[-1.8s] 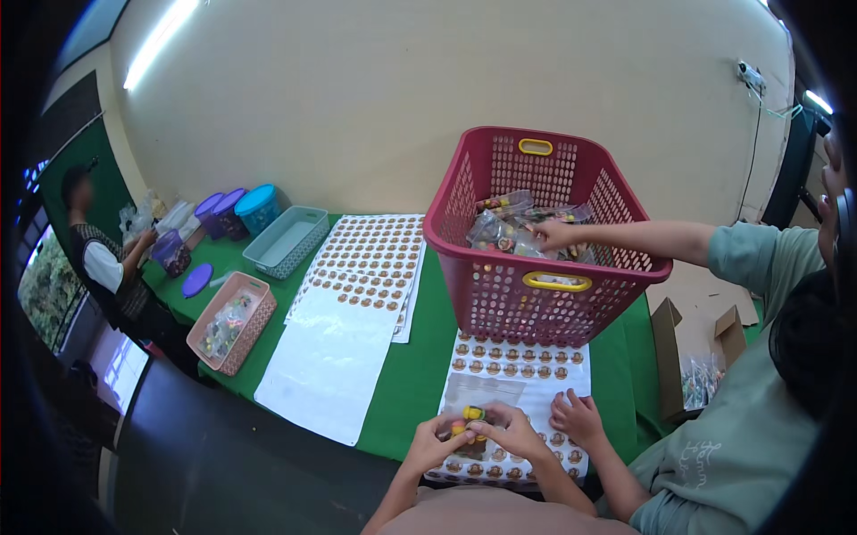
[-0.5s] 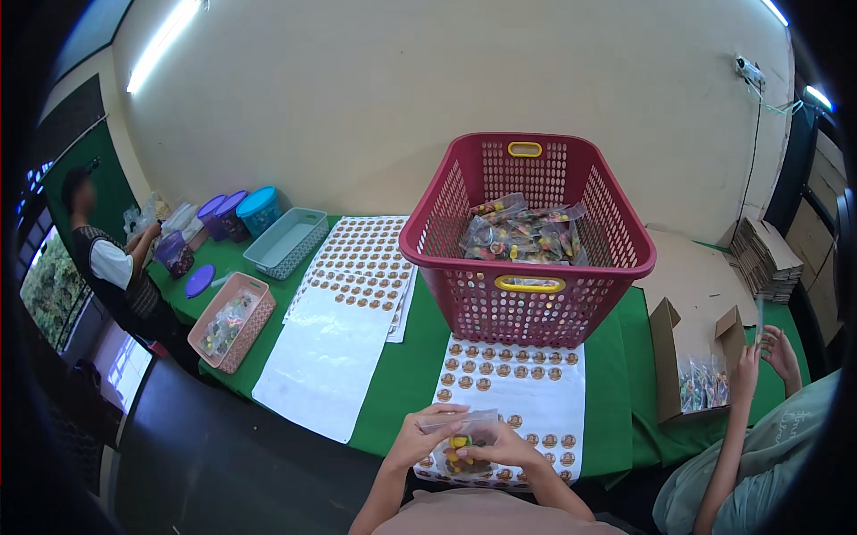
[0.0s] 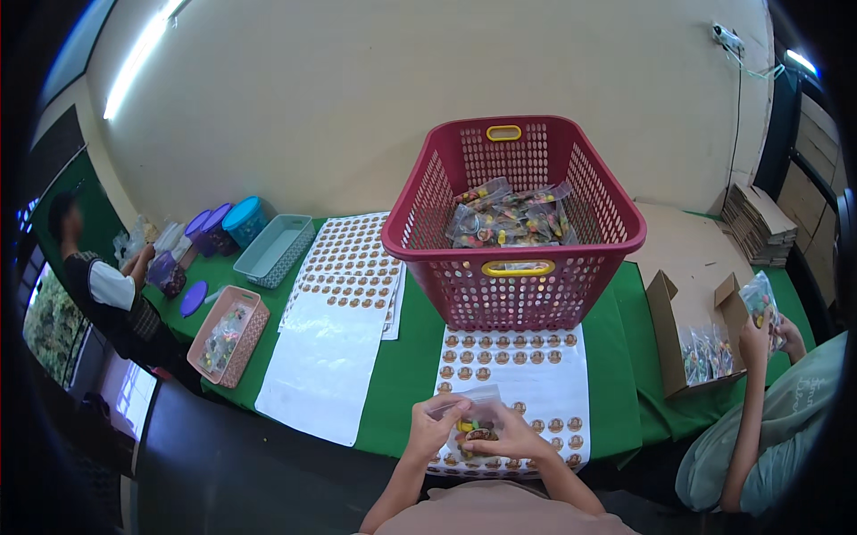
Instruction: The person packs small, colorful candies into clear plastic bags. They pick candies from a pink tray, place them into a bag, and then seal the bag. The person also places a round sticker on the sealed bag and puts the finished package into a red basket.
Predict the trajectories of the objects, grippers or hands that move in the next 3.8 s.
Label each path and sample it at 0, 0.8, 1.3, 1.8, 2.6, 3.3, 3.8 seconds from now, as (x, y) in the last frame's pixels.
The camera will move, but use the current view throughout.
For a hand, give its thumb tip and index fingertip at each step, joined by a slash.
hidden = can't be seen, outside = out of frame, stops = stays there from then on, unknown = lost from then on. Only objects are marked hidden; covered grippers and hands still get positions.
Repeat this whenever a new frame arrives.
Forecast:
clear zip bag of colorful candies: (474, 423) (485, 417) (456, 395) (471, 382) (482, 408) (487, 406) (481, 417)
left hand: (467, 405)/(469, 402) (473, 396)/(475, 393) (443, 376)/(446, 377) (428, 376)/(431, 358) (476, 391)/(476, 392) (472, 403)/(468, 405) (460, 411)/(449, 413)
right hand: (472, 438)/(472, 411) (493, 392)/(490, 390) (483, 374)/(489, 375) (498, 378)/(493, 373) (487, 387)/(478, 384) (507, 399)/(506, 398) (509, 409)/(506, 412)

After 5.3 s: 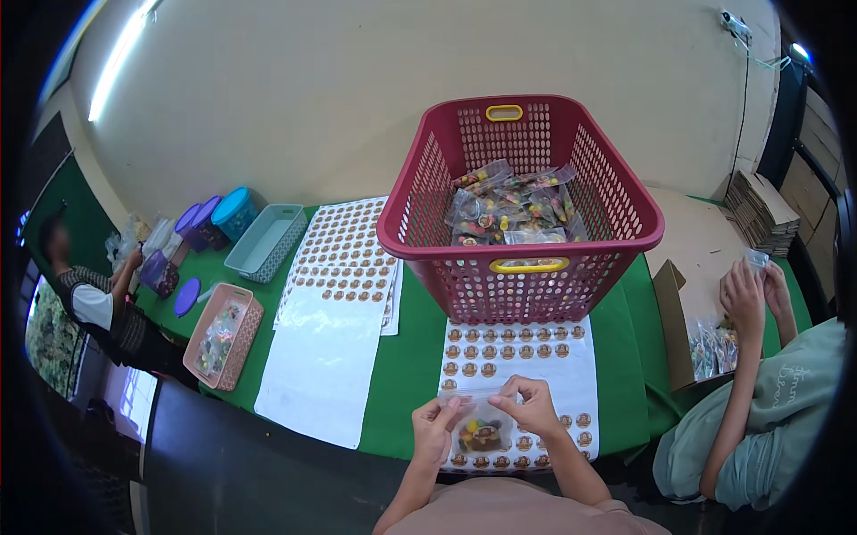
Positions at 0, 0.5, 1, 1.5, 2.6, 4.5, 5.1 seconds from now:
clear zip bag of colorful candies: (478, 424) (508, 406) (498, 406) (497, 426) (496, 407) hidden hidden
left hand: (455, 399)/(463, 399) (502, 414)/(500, 401) (496, 417)/(490, 402) (499, 416)/(494, 408) (499, 429)/(493, 405) (179, 494)/(175, 493) (195, 387)/(193, 381)
right hand: (494, 398)/(501, 405) (541, 364)/(531, 367) (507, 411)/(505, 404) (507, 428)/(500, 402) (525, 383)/(518, 387) (285, 376)/(289, 366) (316, 387)/(331, 364)

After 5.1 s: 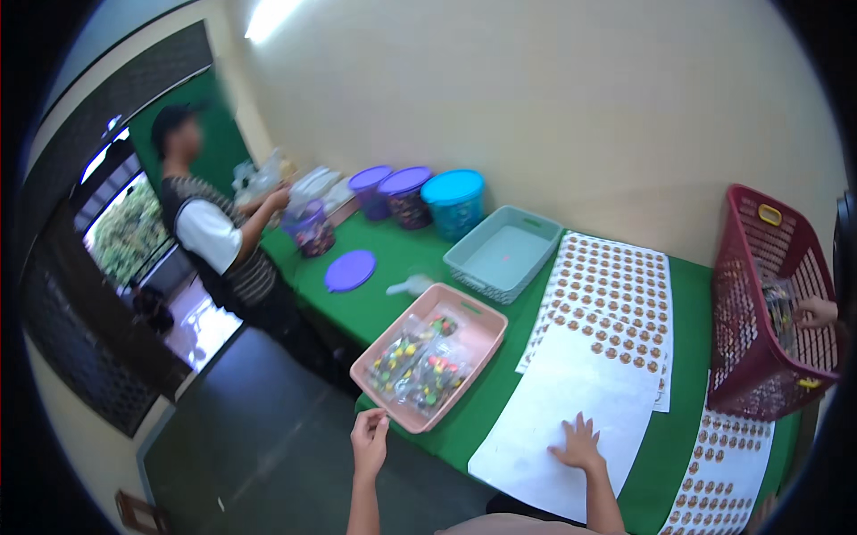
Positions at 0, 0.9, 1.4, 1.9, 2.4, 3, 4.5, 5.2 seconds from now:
clear zip bag of colorful candies: (399, 360) (409, 359) (447, 304) (467, 348) (483, 345) (481, 347) (410, 349) outside
round brown logo sticker: (597, 348) (597, 348) (597, 348) (597, 349) (596, 348) (596, 350) (559, 343) outside
left hand: (382, 421)/(381, 412) (399, 351)/(395, 341) (425, 320)/(442, 317) (453, 354)/(461, 348) (470, 348)/(476, 340) (468, 348)/(477, 340) (387, 353)/(415, 357) (454, 532)/(491, 526)
right hand: (550, 448)/(570, 423) (595, 364)/(612, 357) (601, 356)/(610, 360) (603, 358)/(603, 359) (598, 356)/(610, 355) (599, 358)/(611, 356) (572, 353)/(570, 355) outside

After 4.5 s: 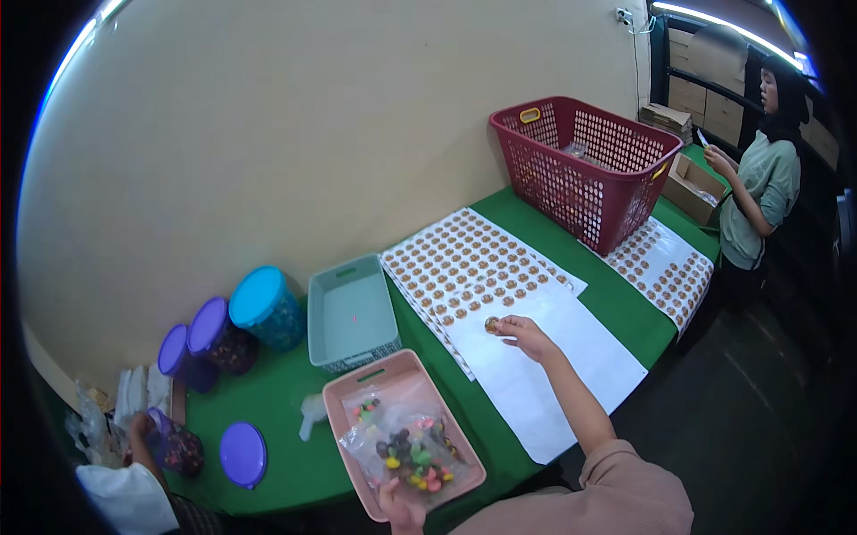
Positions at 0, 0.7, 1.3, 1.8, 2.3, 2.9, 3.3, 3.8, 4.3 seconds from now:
clear zip bag of colorful candies: (407, 455) (644, 457) (704, 495) (733, 418) (712, 330) (675, 267) (687, 255) (675, 265) (649, 295)
round brown logo sticker: (493, 325) (650, 463) (702, 502) (732, 427) (713, 342) (681, 276) (692, 257) (680, 268) (653, 295)
left hand: (394, 480)/(412, 457) (636, 468)/(632, 442) (701, 512)/(701, 489) (730, 437)/(727, 419) (714, 349)/(709, 326) (689, 279)/(672, 268) (699, 260)/(683, 252) (692, 270)/(675, 267) (658, 296)/(643, 300)
right hand: (498, 324)/(495, 328) (658, 466)/(663, 461) (714, 503)/(715, 500) (743, 430)/(761, 405) (716, 346)/(711, 329) (687, 275)/(675, 263) (691, 252)/(683, 250) (677, 262)/(668, 266) (656, 287)/(641, 293)

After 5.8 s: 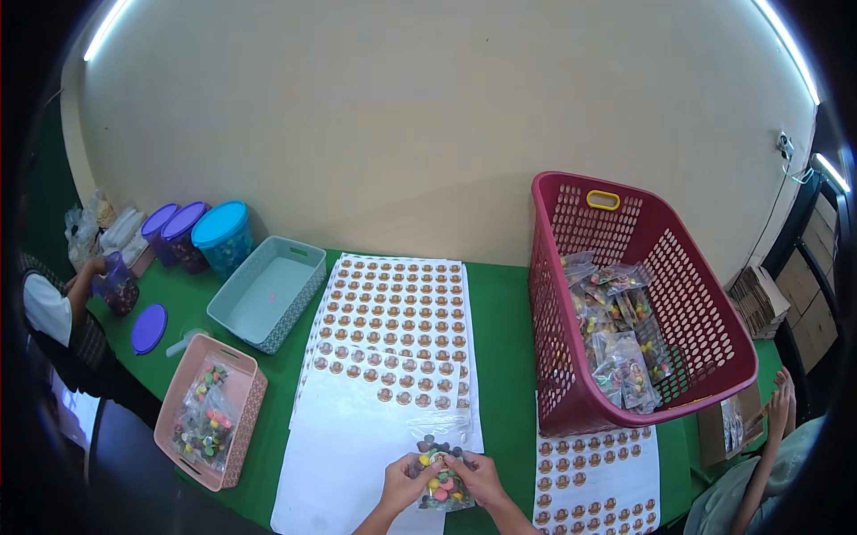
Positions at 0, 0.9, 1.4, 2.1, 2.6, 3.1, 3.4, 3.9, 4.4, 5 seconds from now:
clear zip bag of colorful candies: (445, 472) (446, 503) outside outside outside outside outside outside (456, 518) (472, 521)
round brown logo sticker: (441, 461) (451, 517) outside hidden hidden hidden hidden hidden hidden hidden
left hand: (440, 465)/(434, 468) (439, 488)/(434, 491) (453, 520)/(444, 526) (424, 525)/(422, 529) (418, 520)/(420, 521) outside/(448, 520) outside/(462, 532) (455, 532)/(452, 531) (451, 509)/(451, 507) outside/(442, 507)
right hand: (449, 458)/(445, 460) (449, 493)/(435, 477) (467, 527)/(457, 518) outside outside outside outside (478, 531)/(475, 526) (482, 515)/(487, 511) (492, 527)/(495, 518)

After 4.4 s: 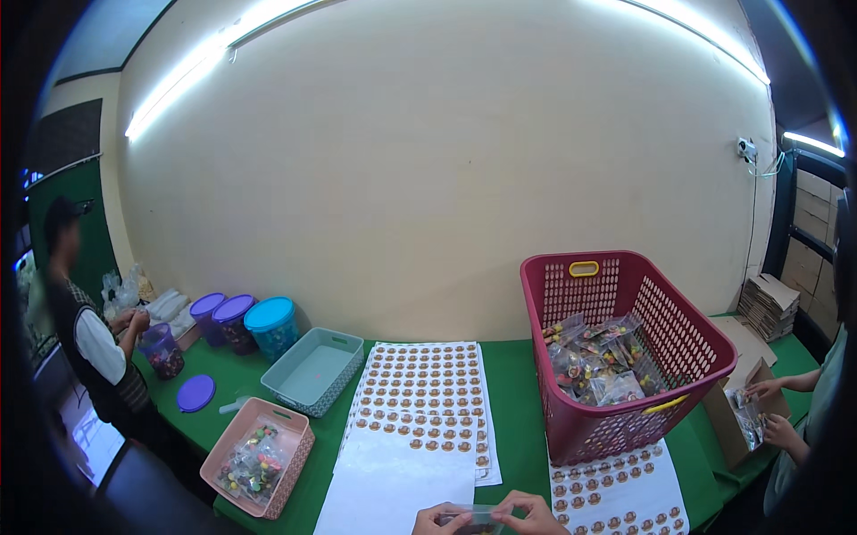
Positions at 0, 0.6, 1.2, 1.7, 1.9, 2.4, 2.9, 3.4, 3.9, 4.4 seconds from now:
clear zip bag of colorful candies: (473, 522) (485, 517) outside outside outside outside outside outside outside outside
left hand: (469, 514)/(469, 514) outside/(458, 504) (478, 526)/(472, 531) outside outside outside outside/(572, 525) outside outside outside
right hand: (494, 515)/(499, 513) (502, 522)/(504, 514) (493, 528)/(490, 522) (521, 522)/(511, 520) outside/(500, 524) outside outside/(580, 534) outside (637, 534)/(626, 532) outside/(631, 532)

